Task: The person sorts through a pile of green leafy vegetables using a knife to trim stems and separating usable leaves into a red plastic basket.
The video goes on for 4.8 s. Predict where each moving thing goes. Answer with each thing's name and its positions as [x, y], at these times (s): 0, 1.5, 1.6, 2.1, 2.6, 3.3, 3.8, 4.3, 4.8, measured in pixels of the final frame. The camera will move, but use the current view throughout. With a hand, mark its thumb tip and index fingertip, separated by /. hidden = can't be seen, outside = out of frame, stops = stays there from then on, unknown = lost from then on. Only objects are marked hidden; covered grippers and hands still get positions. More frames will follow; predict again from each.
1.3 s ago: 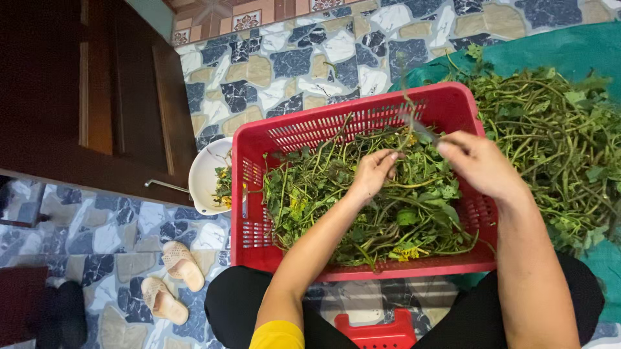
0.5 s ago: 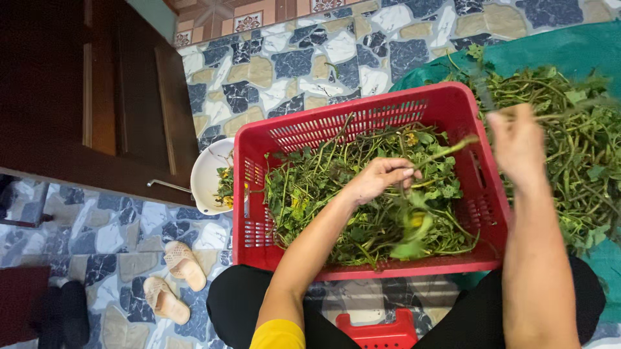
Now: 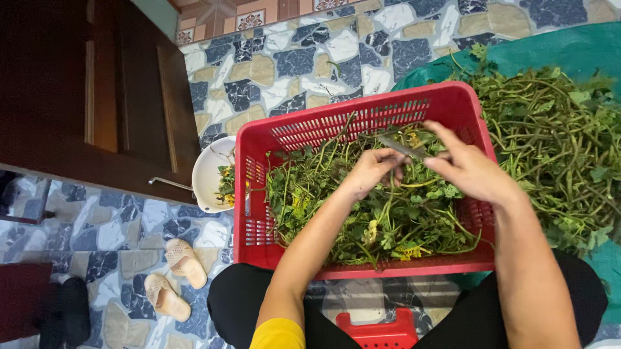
black-handled kitchen knife: [417, 154] [403, 155] [402, 155] [426, 141] [477, 129] [473, 121] [431, 135] [423, 138] [445, 138]
leafy vine with yellow bud: [392, 184] [397, 178] [399, 184] [393, 178] [442, 161] hidden hidden hidden hidden
pale bare stem: hidden hidden hidden hidden hidden [409, 121] [369, 124] [359, 142] hidden
curved leafy vine shoot: hidden hidden hidden hidden hidden hidden hidden [391, 182] [398, 127]
left hand: [399, 159]/[408, 162] [394, 156]/[397, 152] [396, 156]/[397, 153] [388, 153]/[388, 153] [397, 161]/[398, 154] [377, 146]/[386, 150] [365, 144]/[361, 140] [393, 189]/[393, 185] [360, 132]/[370, 129]
right hand: [432, 164]/[433, 129] [405, 171]/[406, 162] [405, 175]/[407, 161] [434, 162]/[434, 133] [466, 135]/[471, 127] [476, 127]/[467, 113] [439, 147]/[435, 125] [431, 151]/[426, 140] [449, 133]/[434, 122]

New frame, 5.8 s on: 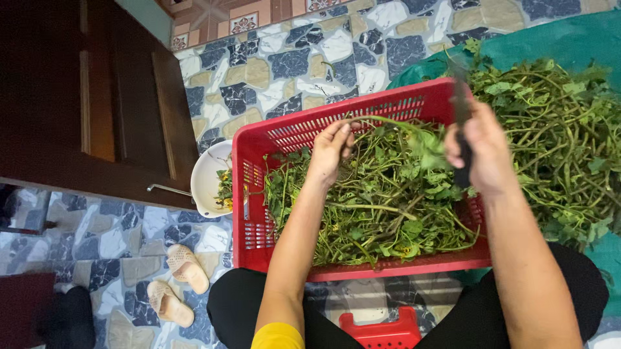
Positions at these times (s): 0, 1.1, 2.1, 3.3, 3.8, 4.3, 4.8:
black-handled kitchen knife: [462, 121] [462, 108] [410, 151] [483, 116] [453, 132] [430, 132] [497, 88]
curved leafy vine shoot: [406, 131] [528, 140] hidden hidden hidden hidden hidden
long thick branching vine: [376, 207] [376, 207] [401, 186] [342, 107] [339, 105] [339, 109] [385, 134]
left hand: [350, 126]/[359, 125] [391, 168]/[392, 172] [389, 162]/[395, 161] [329, 121]/[330, 115] [333, 122]/[335, 115] [342, 126]/[344, 120] [376, 148]/[378, 143]
right hand: [471, 120]/[453, 105] [465, 119]/[476, 112] [421, 159]/[421, 141] [485, 118]/[470, 110] [454, 134]/[442, 107] [439, 144]/[427, 126] [496, 110]/[510, 83]

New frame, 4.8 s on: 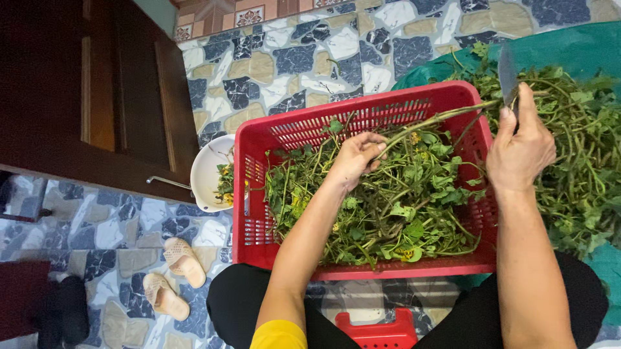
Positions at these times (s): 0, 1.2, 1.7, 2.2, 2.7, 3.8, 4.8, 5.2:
black-handled kitchen knife: [509, 92] [496, 99] [409, 144] [425, 124] [445, 136] [449, 120] [549, 104] [445, 125]
long thick branching vine: [417, 127] [398, 158] [370, 160] [393, 164] [399, 159] [410, 165] hidden hidden
long thin green stem: hidden hidden hidden hidden hidden hidden [431, 180] [410, 143]
left hand: [383, 147]/[386, 143] [401, 164]/[405, 162] [378, 141]/[388, 135] [393, 150]/[400, 152] [399, 156]/[407, 155] [403, 166]/[412, 166] [416, 186]/[418, 190] [394, 160]/[393, 157]
right hand: [507, 114]/[522, 87] [491, 107]/[477, 133] [414, 153]/[421, 127] [430, 140]/[430, 125] [450, 143]/[444, 117] [454, 133]/[464, 124] [549, 99]/[554, 105] [461, 139]/[454, 110]

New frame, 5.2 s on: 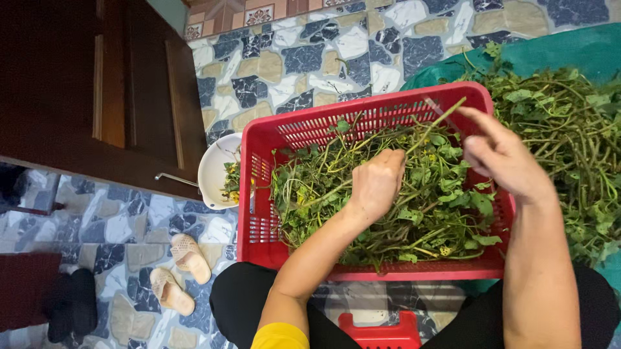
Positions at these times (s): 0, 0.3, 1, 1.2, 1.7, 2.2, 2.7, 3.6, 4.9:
black-handled kitchen knife: [454, 126] [463, 111] [412, 155] [429, 141] [416, 147] [437, 126] [524, 104] [441, 130] [400, 150]
long thin green stem: [417, 143] [417, 153] [433, 144] [473, 131] hidden hidden hidden hidden hidden
brownish-green vine stem: hidden hidden hidden hidden [399, 157] [418, 156] [395, 159] [396, 128] [383, 142]
left hand: [400, 161]/[400, 157] [406, 160]/[407, 154] [403, 159]/[412, 162] [389, 152]/[397, 148] [392, 152]/[402, 148] [414, 159]/[419, 161] [396, 143]/[401, 139] [374, 132]/[368, 125] [376, 135]/[375, 138]
right hand: [470, 141]/[463, 111] [467, 130]/[468, 108] [429, 163]/[426, 141] [439, 151]/[440, 138] [426, 159]/[429, 142] [439, 139]/[457, 126] [525, 120]/[549, 102] [446, 132]/[437, 112] [405, 163]/[401, 135]

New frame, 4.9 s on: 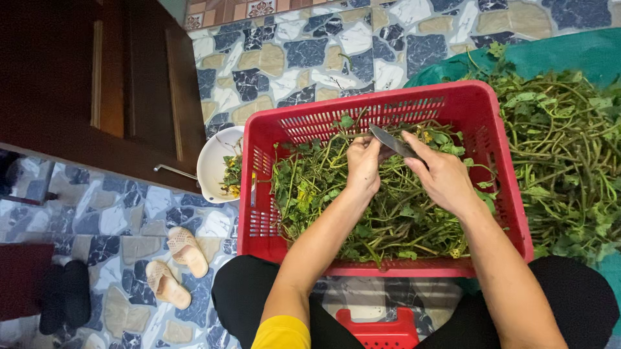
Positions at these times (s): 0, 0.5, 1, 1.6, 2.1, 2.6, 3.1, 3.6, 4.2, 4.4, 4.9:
black-handled kitchen knife: [404, 149] [422, 140] [412, 146] [417, 155] [502, 112] [469, 116] [420, 148] [417, 150] [458, 147] [470, 149] [468, 139]
brownish-green vine stem: [386, 142] [383, 132] [385, 138] [399, 145] hidden hidden hidden hidden hidden hidden hidden
tangled bunch of leafy vines: hidden hidden hidden [397, 197] [398, 193] [407, 166] [389, 176] [390, 173] [414, 182] [409, 191] hidden
long forked vine stem: hidden hidden hidden hidden hidden hidden hidden hidden hidden [373, 135] [371, 107]
left hand: [379, 134]/[378, 137] [361, 127]/[362, 130] [367, 129]/[370, 131] [396, 139]/[400, 141] [410, 184]/[403, 182] [375, 129]/[375, 132] [382, 140]/[382, 145] [378, 139]/[386, 148] [390, 177]/[385, 175] [388, 149]/[390, 148] [426, 125]/[433, 125]
right hand: [409, 163]/[405, 134] [432, 152]/[444, 115] [420, 161]/[418, 136] [423, 163]/[414, 161] [504, 122]/[517, 102] [475, 129]/[464, 121] [414, 166]/[417, 146] [404, 164]/[403, 163] [438, 160]/[439, 162] [462, 171]/[476, 162] [482, 134]/[455, 125]

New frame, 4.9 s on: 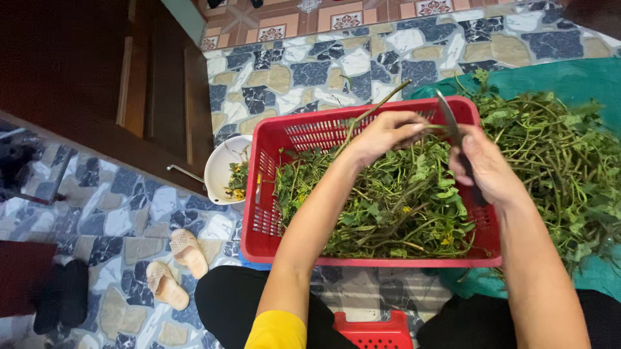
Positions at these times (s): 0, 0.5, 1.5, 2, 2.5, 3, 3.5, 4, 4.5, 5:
black-handled kitchen knife: [457, 141] [432, 151] [427, 143] [475, 136] [463, 125] [464, 121] [453, 136] [443, 137] [422, 146] [426, 148]
long forked vine stem: [374, 111] [393, 109] [372, 148] [389, 148] [369, 141] [399, 139] [382, 125] [378, 122] [392, 121] [395, 122]
left hand: [421, 128]/[427, 130] [393, 113]/[402, 105] [401, 154]/[405, 147] [381, 155]/[384, 152] [397, 156]/[401, 157] [410, 163]/[411, 161] [423, 150]/[422, 144] [394, 152]/[398, 147] [386, 136]/[375, 122] [400, 141]/[403, 142]
right hand: [469, 135]/[446, 129] [453, 133]/[411, 137] [435, 146]/[441, 126] [477, 130]/[476, 133] [469, 134]/[467, 113] [470, 133]/[481, 126] [466, 150]/[469, 120] [453, 147]/[461, 123] [432, 153]/[434, 144] [435, 158]/[438, 150]

